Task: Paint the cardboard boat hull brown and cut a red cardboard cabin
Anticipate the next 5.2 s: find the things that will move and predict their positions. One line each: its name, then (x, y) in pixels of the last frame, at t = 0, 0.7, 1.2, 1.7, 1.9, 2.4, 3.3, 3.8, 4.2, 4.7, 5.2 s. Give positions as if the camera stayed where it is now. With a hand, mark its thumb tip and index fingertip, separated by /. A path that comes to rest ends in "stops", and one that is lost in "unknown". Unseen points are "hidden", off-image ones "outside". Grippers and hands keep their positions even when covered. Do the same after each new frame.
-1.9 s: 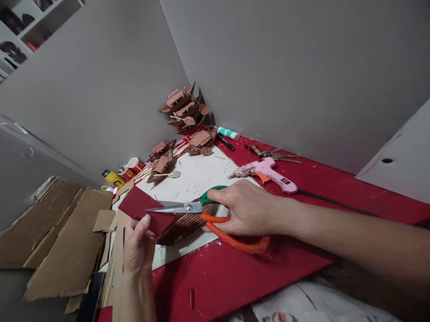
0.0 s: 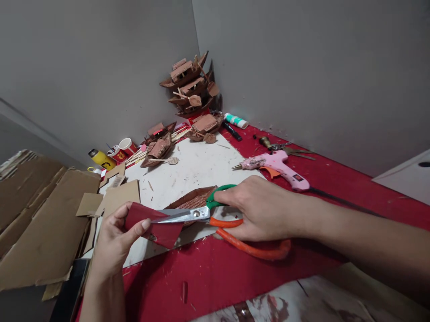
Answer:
scissors with green and orange handles: (206, 214) (203, 218) (204, 213) (203, 217) (202, 219) (201, 216) (206, 246) (199, 207) (203, 191) (194, 190) (194, 190)
red cardboard cabin piece: (154, 224) (149, 227) (157, 224) (154, 225) (154, 226) (154, 225) (157, 237) (149, 227) (159, 235) (197, 249) (203, 259)
brown cardboard boat hull: (185, 208) (185, 208) (185, 208) (185, 208) (185, 208) (185, 208) (168, 247) (173, 225) stops
left hand: (149, 220)/(145, 214) (143, 221)/(138, 215) (151, 217)/(145, 209) (150, 217)/(144, 211) (149, 216)/(144, 211) (149, 216)/(144, 214) (148, 225)/(147, 218) (139, 215)/(138, 204) (150, 224)/(137, 197) (193, 241)/(185, 212) (205, 248)/(183, 219)
right hand: (215, 223)/(229, 214) (212, 230)/(224, 224) (214, 224)/(224, 213) (212, 230)/(224, 222) (213, 229)/(223, 222) (213, 225)/(222, 216) (226, 254)/(226, 238) (210, 217)/(218, 207) (210, 201)/(213, 190) (204, 242)/(212, 239) (212, 247)/(221, 247)

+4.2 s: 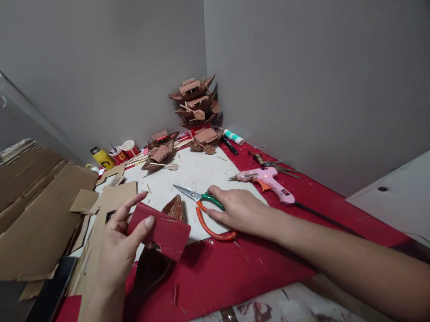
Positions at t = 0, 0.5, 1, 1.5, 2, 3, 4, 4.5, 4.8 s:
red cardboard cabin piece: (160, 231) (195, 246) (202, 253) (208, 267) (206, 226) (163, 207) (206, 226) (200, 226) (173, 242)
brown cardboard boat hull: (161, 246) (161, 246) (161, 246) (161, 246) (161, 246) (161, 246) (161, 246) (161, 253) (150, 246)
left hand: (153, 219)/(142, 193) (192, 239)/(187, 211) (205, 242)/(185, 216) (217, 250)/(203, 251) (206, 243)/(208, 273) (157, 211)/(145, 197) (150, 248)/(150, 232) (155, 245)/(157, 239) (156, 232)/(163, 229)
right hand: (208, 206)/(211, 196) (203, 239)/(209, 239) (210, 243)/(217, 246) (213, 253)/(218, 249) (218, 235)/(228, 242) (238, 291)/(258, 291) (226, 195)/(211, 197) (197, 203)/(198, 198) (182, 210)/(179, 217)

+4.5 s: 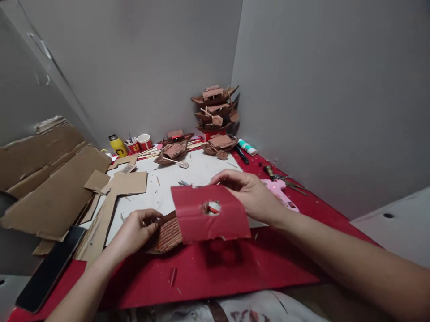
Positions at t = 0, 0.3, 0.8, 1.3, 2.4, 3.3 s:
red cardboard cabin piece: (210, 213) (179, 227) (183, 225) (183, 221) (181, 213) (181, 216)
brown cardboard boat hull: (168, 233) (160, 229) hidden hidden (178, 230) (192, 216)
left hand: (163, 226)/(164, 222) (164, 216)/(170, 215) (159, 217)/(170, 213) (157, 219)/(171, 216) (165, 223)/(166, 220) (166, 216)/(174, 208)
right hand: (211, 192)/(212, 189) (192, 201)/(187, 205) (194, 203)/(193, 208) (199, 205)/(195, 206) (192, 209)/(193, 213) (204, 217)/(190, 220)

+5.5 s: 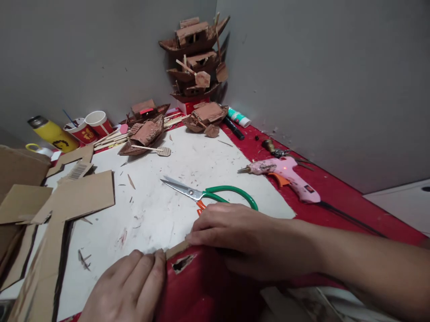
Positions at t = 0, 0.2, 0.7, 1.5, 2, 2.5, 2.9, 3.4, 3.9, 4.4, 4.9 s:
scissors with green and orange handles: (200, 196) (200, 196) (200, 196) (200, 196) (200, 196) (197, 196) (193, 193) (188, 174) (229, 229) (211, 226) (205, 228)
red cardboard cabin piece: (195, 284) (193, 282) (198, 284) (178, 264) outside outside outside (163, 265) hidden (109, 226) (144, 206)
brown cardboard boat hull: hidden hidden hidden (181, 231) (139, 253) stops
right hand: (220, 251)/(187, 248) (214, 246)/(184, 242) (210, 246)/(192, 244) (215, 257)/(222, 257) (221, 277)/(199, 276) (223, 218)/(222, 210) (241, 232)/(222, 209) (218, 201)/(218, 188) unknown

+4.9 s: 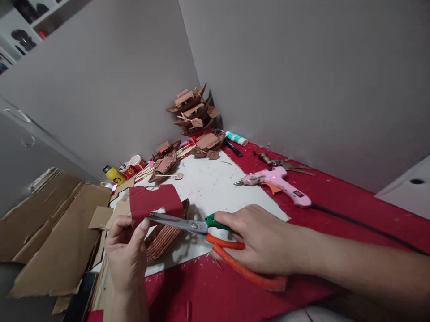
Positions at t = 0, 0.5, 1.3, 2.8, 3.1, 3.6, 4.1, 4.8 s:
scissors with green and orange handles: (205, 228) (205, 230) (206, 228) (235, 189) (223, 192) (220, 238) stops
red cardboard cabin piece: (156, 204) (159, 204) (136, 201) (202, 219) (176, 221) (158, 231) (163, 232) (162, 231)
left hand: (145, 220)/(133, 225) (146, 217)/(132, 219) (128, 213)/(115, 217) (181, 220)/(188, 214) (162, 214)/(164, 206) (143, 216)/(151, 216) (148, 221)/(158, 223) (146, 220)/(157, 222)
right hand: (216, 246)/(225, 238) (222, 243)/(229, 239) (216, 244)/(233, 243) (215, 208)/(232, 204) (214, 224)/(228, 216) (217, 265)/(244, 261) (218, 262)/(248, 260) (218, 260)/(248, 264)

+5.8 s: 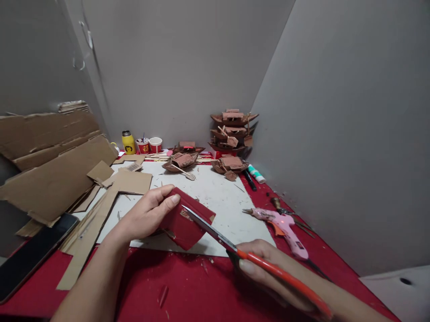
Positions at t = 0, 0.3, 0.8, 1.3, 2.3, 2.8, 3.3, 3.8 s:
scissors with green and orange handles: (233, 248) (235, 252) (229, 230) (224, 218) (222, 220) (223, 221) (222, 221) (225, 218)
red cardboard cabin piece: (188, 218) (185, 217) (184, 186) (192, 189) (199, 190) (199, 188) (196, 188) (184, 184)
left hand: (180, 197)/(182, 208) (179, 196)/(183, 204) (176, 188)/(175, 181) (184, 192)/(176, 188) (190, 191)/(180, 190) (191, 192)/(180, 193) (183, 187)/(175, 188) (179, 186)/(169, 180)
right hand: (237, 261)/(257, 279) (241, 270)/(258, 282) (226, 251)/(242, 252) (225, 237)/(238, 231) (225, 234)/(237, 235) stops

